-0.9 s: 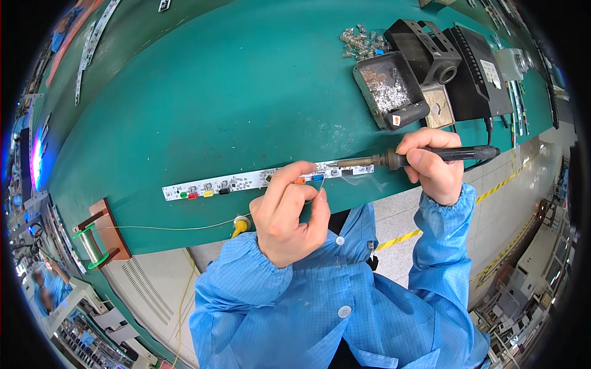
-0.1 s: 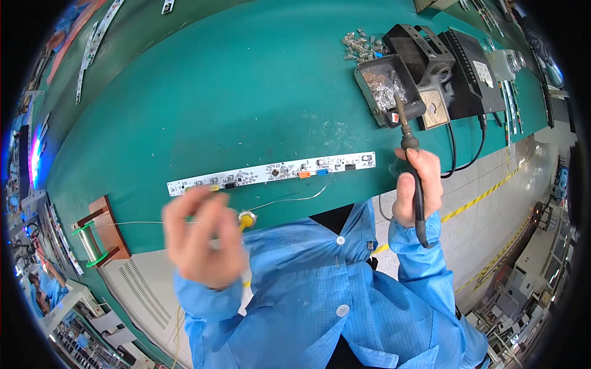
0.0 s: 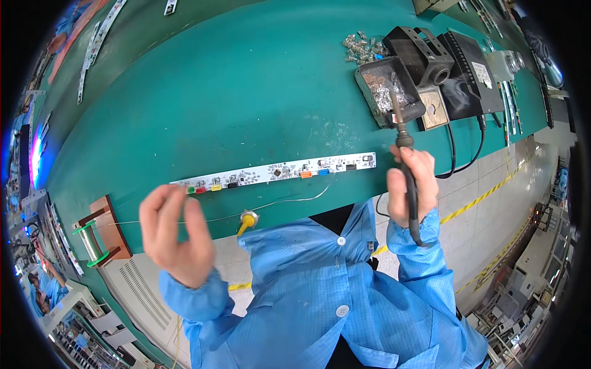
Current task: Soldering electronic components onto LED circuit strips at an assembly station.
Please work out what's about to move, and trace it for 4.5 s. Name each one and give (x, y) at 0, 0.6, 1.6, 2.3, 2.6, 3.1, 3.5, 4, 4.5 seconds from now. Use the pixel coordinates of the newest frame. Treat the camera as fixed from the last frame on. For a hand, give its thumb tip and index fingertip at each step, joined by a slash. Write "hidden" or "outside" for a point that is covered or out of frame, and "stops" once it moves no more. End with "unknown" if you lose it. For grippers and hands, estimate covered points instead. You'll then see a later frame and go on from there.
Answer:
soldering iron: (406, 159) (397, 154) (394, 158) (390, 164) (390, 162) (386, 161) (386, 162) (390, 159) (381, 141)
white LED circuit strip: (274, 172) (265, 164) (108, 30) stops
white LED circuit strip: (171, 6) (171, 6) (171, 6) (156, 3) (178, 4) outside (203, 4) (179, 29) (216, 144)
white LED circuit strip: hidden outside outside outside outside outside outside (224, 4) (252, 151)
left hand: (191, 205)/(185, 188) (149, 188)/(148, 176) (66, 86)/(71, 84) (163, 14)/(152, 22) (201, 3)/(186, 3) outside (202, 8)/outside (183, 34)/(192, 18) (223, 162)/(239, 131)
right hand: (388, 170)/(399, 147) (370, 161)/(396, 156) (370, 170)/(398, 152) (368, 180)/(395, 161) (367, 178)/(393, 160) (365, 176)/(394, 161) (363, 176)/(391, 161) (368, 171)/(392, 156) (361, 156)/(380, 132)

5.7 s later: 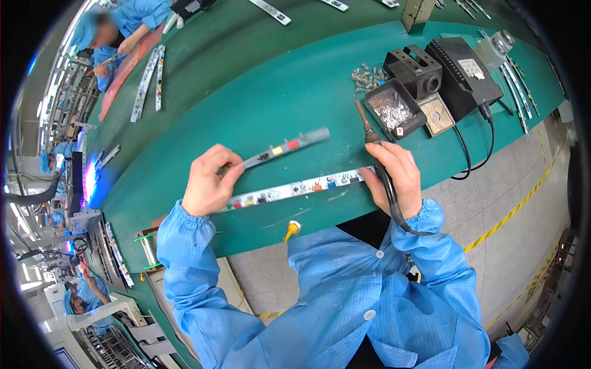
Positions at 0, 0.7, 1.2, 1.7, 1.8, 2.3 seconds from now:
soldering iron: (379, 159) (375, 151) (383, 139) (367, 144) (372, 141) (378, 157)
white LED circuit strip: (270, 154) (242, 138) (277, 162) (284, 162) (287, 160) (290, 163)
left hand: (238, 168)/(236, 165) (225, 138)/(227, 141) (185, 167)/(192, 158) (215, 181)/(213, 174) (213, 179)/(209, 171) (204, 178)/(201, 169)
right hand: (369, 172)/(375, 146) (354, 175)/(364, 142) (361, 150)/(365, 120) (355, 145)/(352, 125) (352, 142)/(351, 121) (355, 149)/(355, 126)

